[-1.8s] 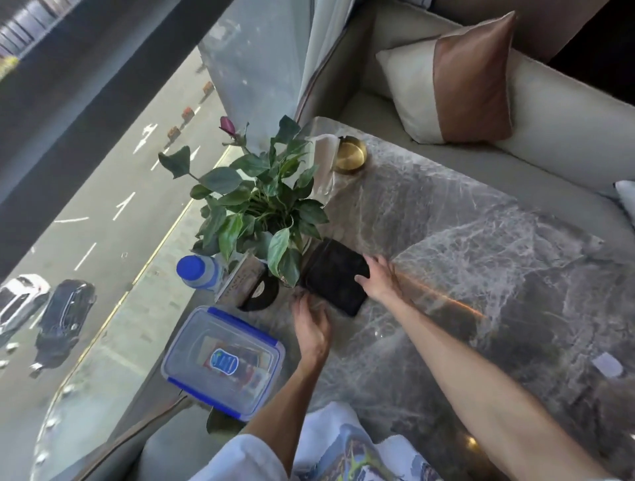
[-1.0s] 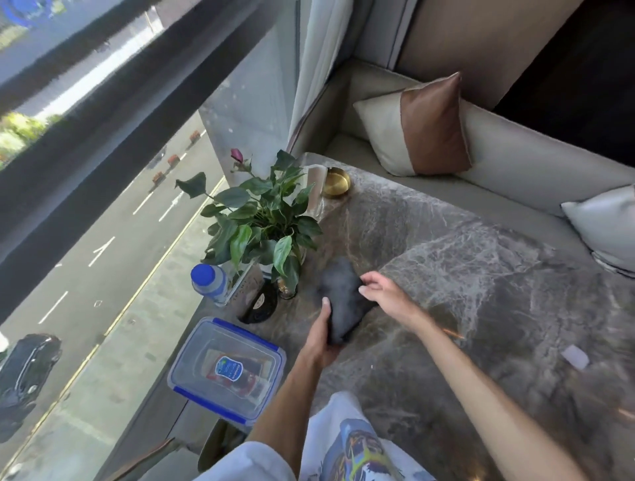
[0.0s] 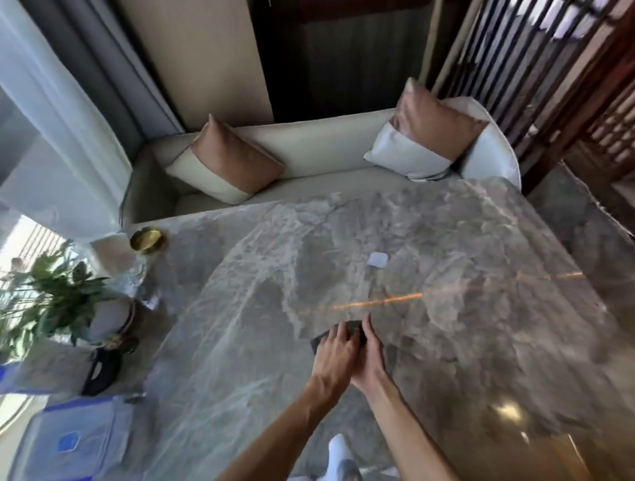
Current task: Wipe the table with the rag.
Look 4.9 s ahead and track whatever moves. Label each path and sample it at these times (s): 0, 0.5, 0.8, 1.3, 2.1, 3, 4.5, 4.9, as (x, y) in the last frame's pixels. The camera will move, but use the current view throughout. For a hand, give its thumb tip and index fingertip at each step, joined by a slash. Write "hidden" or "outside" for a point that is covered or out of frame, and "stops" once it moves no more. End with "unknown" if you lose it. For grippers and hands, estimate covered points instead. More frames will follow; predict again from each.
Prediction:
dark gray folded rag: (338, 337) (381, 303) (374, 297) (444, 248) (385, 255) (353, 279) (372, 252) (373, 247)
left hand: (359, 360)/(360, 344) (384, 321)/(384, 292) (380, 307)/(381, 286) (334, 282)/(327, 266) (328, 287)/(319, 263) (323, 283)/(317, 263) stops
right hand: (363, 314)/(344, 330) (390, 304)/(368, 300) (388, 298)/(369, 294) (437, 245)/(444, 243) (375, 253)/(377, 243) (338, 293)/(335, 276) (359, 262)/(354, 249) (361, 254)/(356, 242)

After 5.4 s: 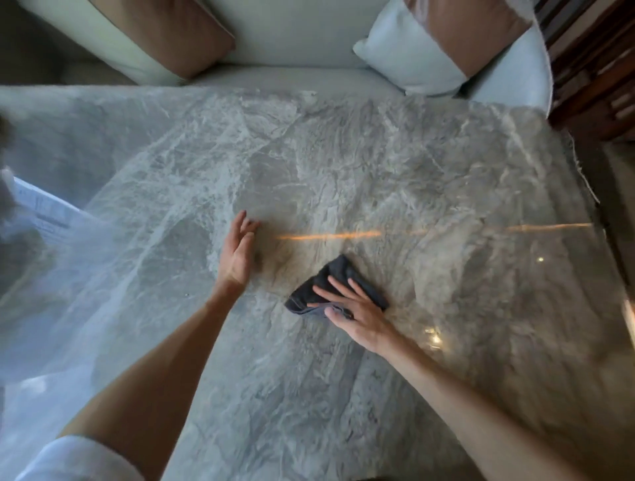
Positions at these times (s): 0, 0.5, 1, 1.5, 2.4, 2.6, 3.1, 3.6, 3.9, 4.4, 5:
dark gray folded rag: (335, 291) (261, 382) (102, 388) outside outside outside outside outside outside outside outside
left hand: (251, 234)/(246, 216) (136, 334)/(161, 312) (23, 404)/(67, 373) outside outside outside outside outside outside/(1, 280) outside (15, 294)/outside
right hand: (323, 307)/(312, 291) (254, 344)/(239, 359) (68, 310)/(65, 337) outside outside outside outside (17, 239)/(25, 237) (35, 235)/(55, 234) (45, 225)/(46, 226) (26, 261)/(6, 228)

